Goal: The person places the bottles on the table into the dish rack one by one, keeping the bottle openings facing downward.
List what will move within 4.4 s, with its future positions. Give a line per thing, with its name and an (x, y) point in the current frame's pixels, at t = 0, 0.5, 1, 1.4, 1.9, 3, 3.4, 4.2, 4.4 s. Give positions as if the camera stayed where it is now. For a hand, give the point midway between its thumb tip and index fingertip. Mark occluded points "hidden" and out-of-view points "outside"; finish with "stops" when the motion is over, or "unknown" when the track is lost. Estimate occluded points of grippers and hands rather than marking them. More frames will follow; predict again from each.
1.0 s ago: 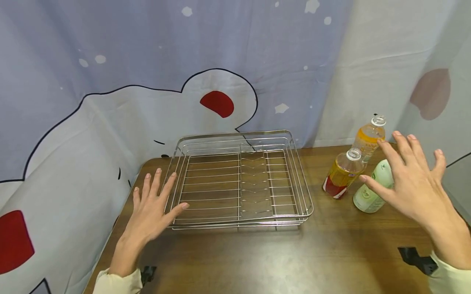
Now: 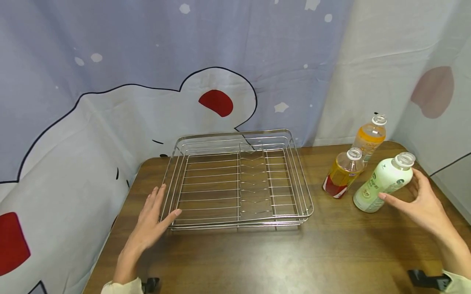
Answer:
pale green plastic bottle: (383, 183) (383, 183) (381, 181) (381, 181) (386, 178) (391, 164) (379, 158) (340, 160) (325, 164)
left hand: (170, 195) (167, 198) (164, 199) (163, 199) (163, 199) (163, 200) (163, 200) (172, 179) (190, 175)
right hand: (391, 178) (374, 189) (368, 191) (364, 193) (372, 190) (385, 179) (383, 173) (348, 171) (334, 173)

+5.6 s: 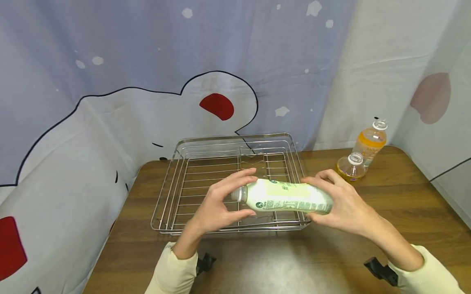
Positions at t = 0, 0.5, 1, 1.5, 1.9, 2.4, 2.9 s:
pale green plastic bottle: (284, 197) (283, 199) (281, 196) (277, 190) (276, 190) (271, 186) (278, 175)
left hand: (253, 196) (255, 199) (245, 198) (234, 195) (235, 196) (233, 194) (214, 185)
right hand: (301, 197) (300, 199) (310, 191) (318, 187) (312, 184) (305, 180) (312, 168)

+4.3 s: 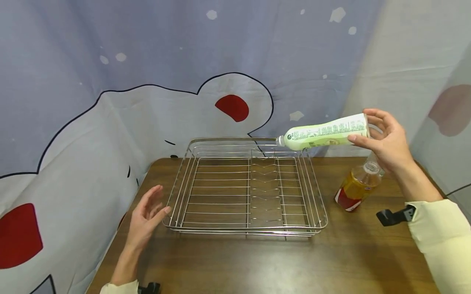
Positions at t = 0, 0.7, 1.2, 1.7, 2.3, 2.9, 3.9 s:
pale green plastic bottle: (325, 133) (318, 141) (309, 144) (303, 145) stops
left hand: (163, 196) (176, 200) stops
right hand: (350, 127) (333, 129) (323, 131) (313, 132) (313, 133) (326, 128) (406, 125)

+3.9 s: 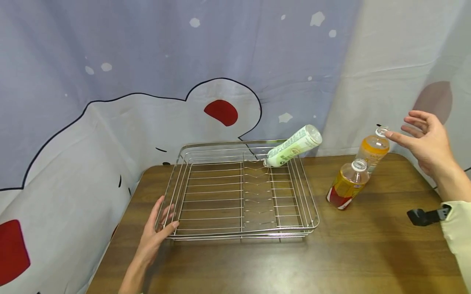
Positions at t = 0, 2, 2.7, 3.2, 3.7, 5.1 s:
clear bottle with orange bands: (372, 152) hidden (391, 148) (406, 134) (404, 123) (339, 145)

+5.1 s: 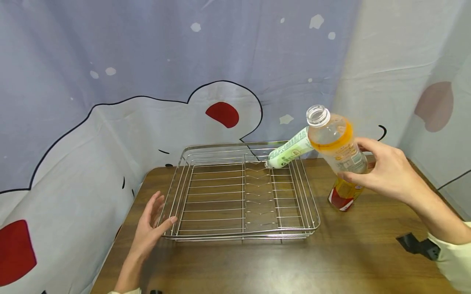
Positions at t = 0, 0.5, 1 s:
clear bottle with orange bands: (338, 145) (318, 157) (302, 169)
left hand: (166, 204) (170, 195) (193, 185)
right hand: (340, 160) (326, 168) (316, 174)

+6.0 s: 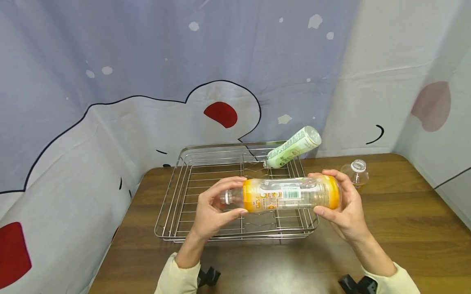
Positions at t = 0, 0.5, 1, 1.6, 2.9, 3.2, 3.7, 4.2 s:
clear bottle with orange bands: (283, 194) (287, 190) (300, 181) (321, 167) (314, 160) (311, 163) (304, 167) (299, 168)
left hand: (242, 198) (237, 193) (213, 190) (172, 192) (166, 209) (170, 210) stops
right hand: (314, 190) (316, 187) (330, 179) (351, 166) (335, 152) (327, 154) (314, 157) (307, 156)

